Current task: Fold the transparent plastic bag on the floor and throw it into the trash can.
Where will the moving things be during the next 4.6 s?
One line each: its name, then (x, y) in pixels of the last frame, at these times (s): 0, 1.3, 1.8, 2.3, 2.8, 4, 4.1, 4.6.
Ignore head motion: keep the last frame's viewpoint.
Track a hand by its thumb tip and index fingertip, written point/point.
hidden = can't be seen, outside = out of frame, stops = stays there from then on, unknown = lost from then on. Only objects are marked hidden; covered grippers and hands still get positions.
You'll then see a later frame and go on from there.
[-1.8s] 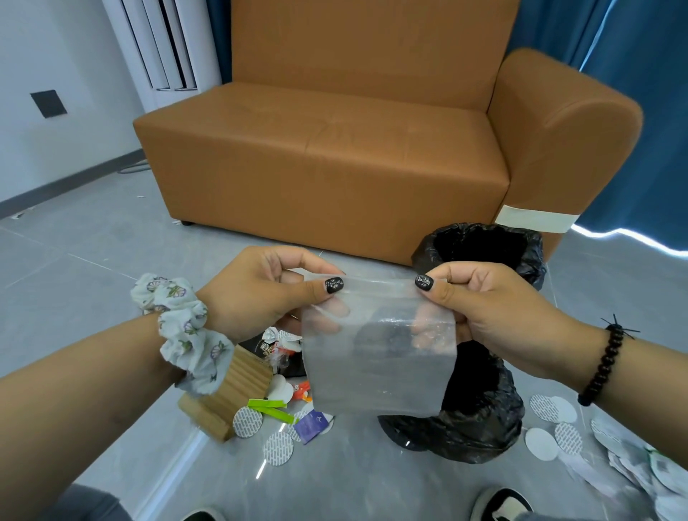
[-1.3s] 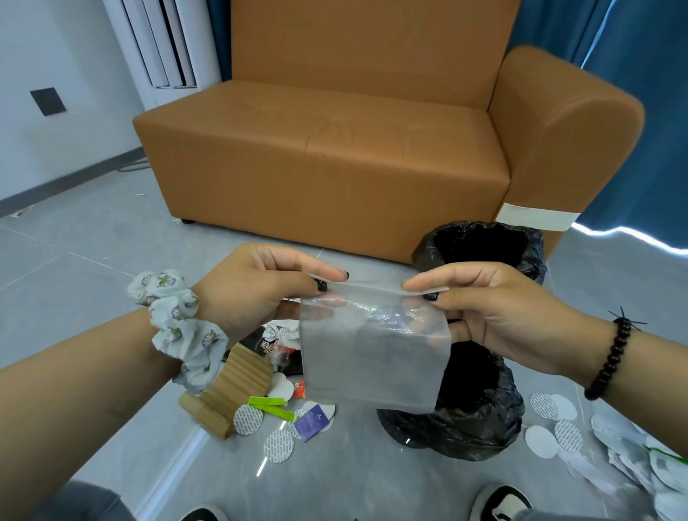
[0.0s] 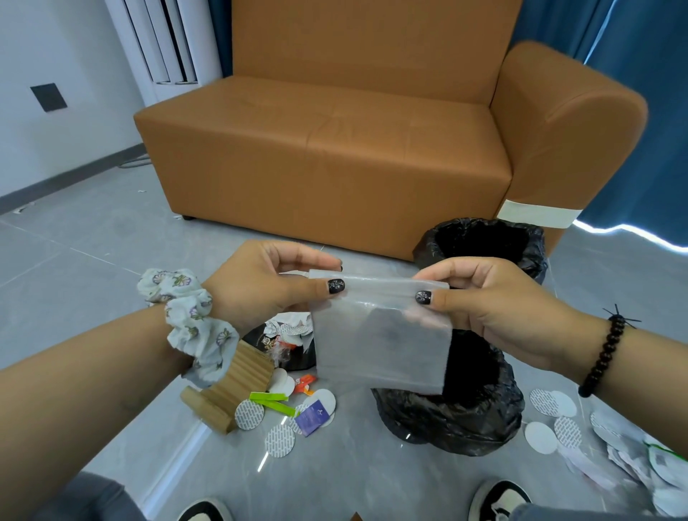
transparent plastic zip bag: (381, 333) (378, 337) (390, 342) (387, 344) (385, 325) (398, 307) (411, 307) (405, 351)
left hand: (341, 292)/(342, 272) (337, 291)/(351, 280) (371, 313)/(369, 298) (360, 321)/(360, 307) (359, 322)/(361, 311) (356, 342)/(360, 335) (344, 357)/(354, 347) (338, 398)/(348, 381)
right hand: (420, 304)/(409, 291) (420, 301)/(401, 287) (416, 308)/(403, 292) (408, 313)/(390, 302) (406, 311)/(394, 297) (425, 282)/(436, 260) (432, 283)/(448, 263) (404, 352)/(401, 348)

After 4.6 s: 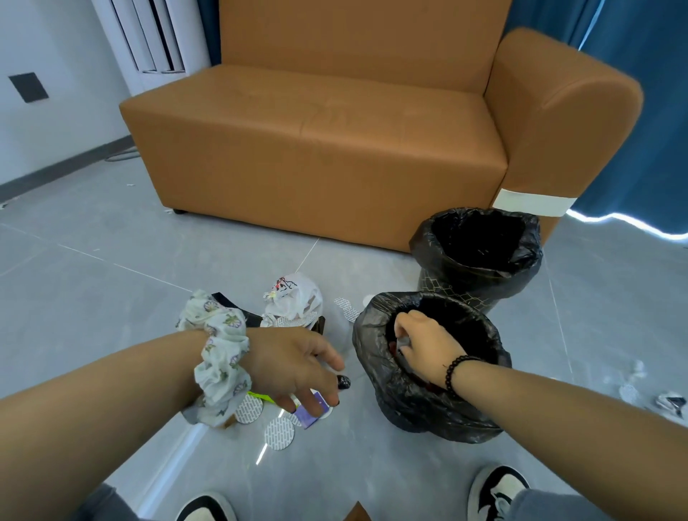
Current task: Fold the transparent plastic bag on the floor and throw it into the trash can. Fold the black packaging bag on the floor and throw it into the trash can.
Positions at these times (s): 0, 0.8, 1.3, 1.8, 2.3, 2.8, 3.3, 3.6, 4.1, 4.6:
black ChaPanda packaging bag: (249, 318) (249, 318) (253, 316) (260, 316) (311, 312) (360, 322) (365, 328) (332, 325) (373, 330) (377, 334)
left hand: (339, 389)/(348, 371) (297, 370)/(303, 363) (307, 344)/(308, 331) (325, 330)/(323, 334) (311, 261)/(319, 264) (321, 206)/(334, 153) (355, 253)/(359, 250) (342, 258)/(349, 256) (354, 294)/(359, 278) (369, 265)/(368, 268)
right hand: (403, 342)/(399, 338) (352, 315)/(338, 311) (369, 338)/(373, 297) (362, 341)/(369, 299) (336, 312)/(349, 275) (407, 215)/(376, 168) (396, 259)/(371, 237) (388, 238)/(357, 242) (390, 257)/(382, 253) (388, 258)/(362, 238)

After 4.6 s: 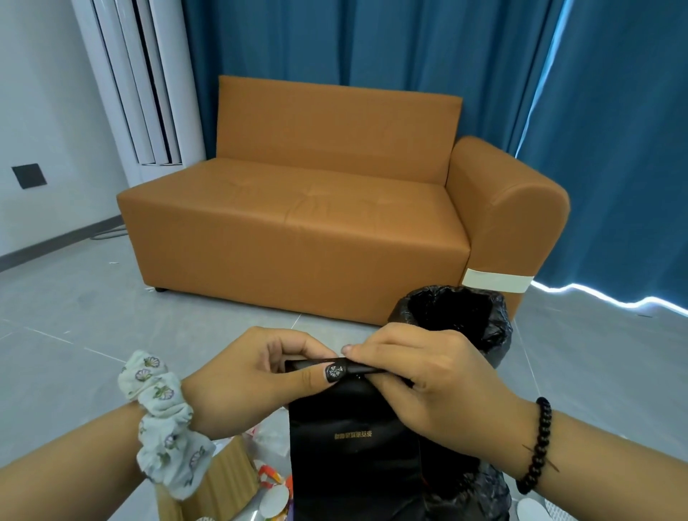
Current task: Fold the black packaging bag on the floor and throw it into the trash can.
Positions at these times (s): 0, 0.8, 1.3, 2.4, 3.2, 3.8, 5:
black ChaPanda packaging bag: (355, 443) (330, 433) (341, 450) (353, 425) (348, 432) (358, 422) (357, 411)
left hand: (346, 380)/(346, 372) (347, 365)/(346, 370) (331, 383)/(344, 356) (345, 364)/(349, 347) (341, 391)/(336, 330) (310, 324)/(337, 343) (350, 358)/(333, 334)
right hand: (364, 363)/(340, 345) (363, 355)/(347, 333) (361, 355)/(343, 340) (370, 357)/(366, 323) (373, 380)/(356, 329) (367, 373)/(362, 317) (375, 367)/(357, 326)

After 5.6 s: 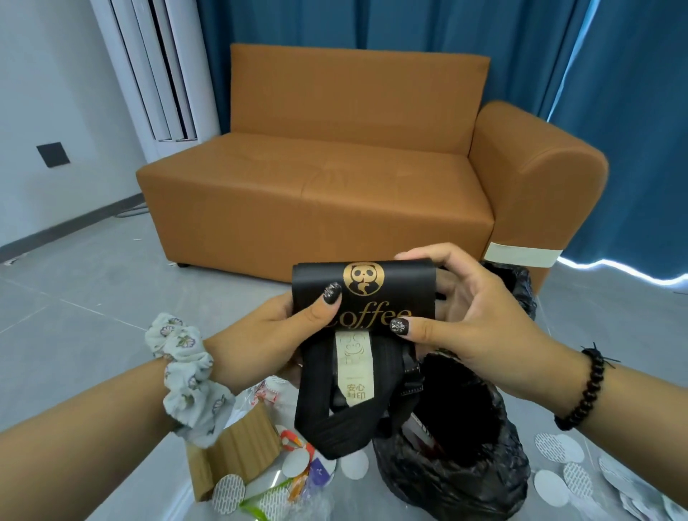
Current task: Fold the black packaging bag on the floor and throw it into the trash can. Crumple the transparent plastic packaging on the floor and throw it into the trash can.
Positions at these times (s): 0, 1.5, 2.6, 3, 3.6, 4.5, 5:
black ChaPanda packaging bag: (360, 344) (447, 381) hidden hidden hidden hidden hidden
crinkled transparent plastic packaging: (312, 500) (312, 500) (312, 500) (312, 500) (305, 499) (340, 378) (367, 401)
left hand: (348, 296)/(361, 311) (349, 408)/(359, 364) (328, 408)/(334, 386) (309, 397)/(314, 379) (298, 413)/(301, 393) (341, 342)/(345, 322) (352, 385)/(361, 379)
right hand: (402, 332)/(396, 265) (447, 387)/(447, 354) (403, 380)/(414, 384) (309, 397)/(312, 403) (325, 507)/(324, 510) (376, 388)/(383, 350) (405, 369)/(382, 368)

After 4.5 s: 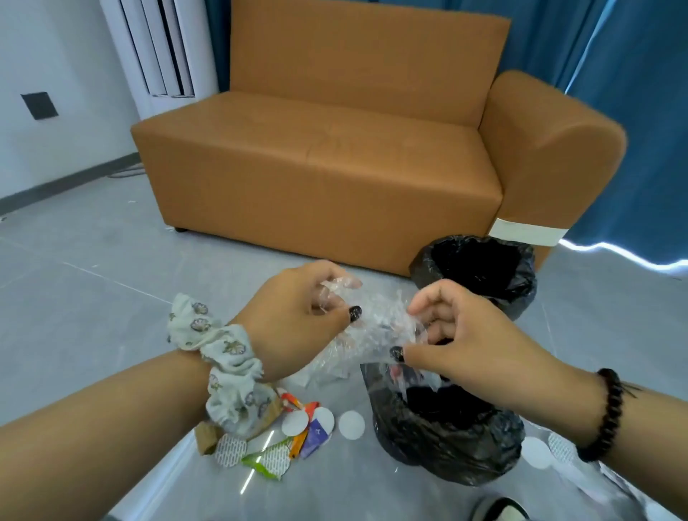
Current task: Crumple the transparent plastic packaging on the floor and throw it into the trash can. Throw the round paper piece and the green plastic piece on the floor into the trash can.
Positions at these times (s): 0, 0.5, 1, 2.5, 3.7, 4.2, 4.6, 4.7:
crinkled transparent plastic packaging: (368, 335) (387, 354) (354, 353) (382, 305) (446, 377) (435, 399) (451, 383) (451, 383)
orange and white wrapper strip: (300, 440) (300, 440) (300, 440) (300, 440) (300, 440) (300, 440) (300, 440) (313, 420)
left hand: (356, 304)/(361, 285) (372, 345)/(379, 340) (336, 326)/(337, 317) (372, 344)/(351, 300) (355, 375)/(357, 355) (316, 416)/(312, 389) unknown
right hand: (391, 350)/(399, 314) (419, 334)/(397, 331) (390, 364)/(344, 361) (395, 336)/(400, 310) (466, 374)/(460, 376) (456, 389)/(436, 386) (417, 420)/(397, 406) (422, 428)/(396, 407)

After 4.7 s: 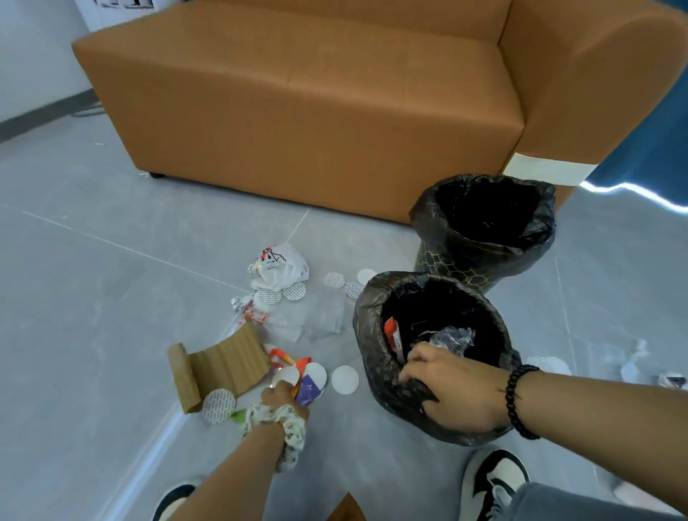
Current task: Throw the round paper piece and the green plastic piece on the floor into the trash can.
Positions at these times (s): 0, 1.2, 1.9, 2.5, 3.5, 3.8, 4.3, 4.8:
orange and white wrapper strip: (298, 385) (341, 399) (545, 396) hidden hidden hidden hidden hidden
round printed paper piece: (315, 375) (347, 382) (354, 394) (383, 401) hidden hidden hidden hidden
small purple packet: (307, 391) (307, 391) (307, 391) (307, 391) (307, 391) (307, 391) (334, 407) (336, 409)
left hand: (310, 394)/(294, 383) (328, 386)/(331, 381) (345, 387)/(328, 362) (368, 401)/(362, 397) (342, 420)/(321, 416) (335, 413)/(311, 404) (325, 428)/(318, 423) (335, 413)/(314, 377)
right hand: (418, 394)/(390, 370) (394, 372)/(377, 323) (446, 310)/(442, 317) (402, 400)/(388, 383) (409, 398)/(413, 389) (404, 397)/(407, 388) stops

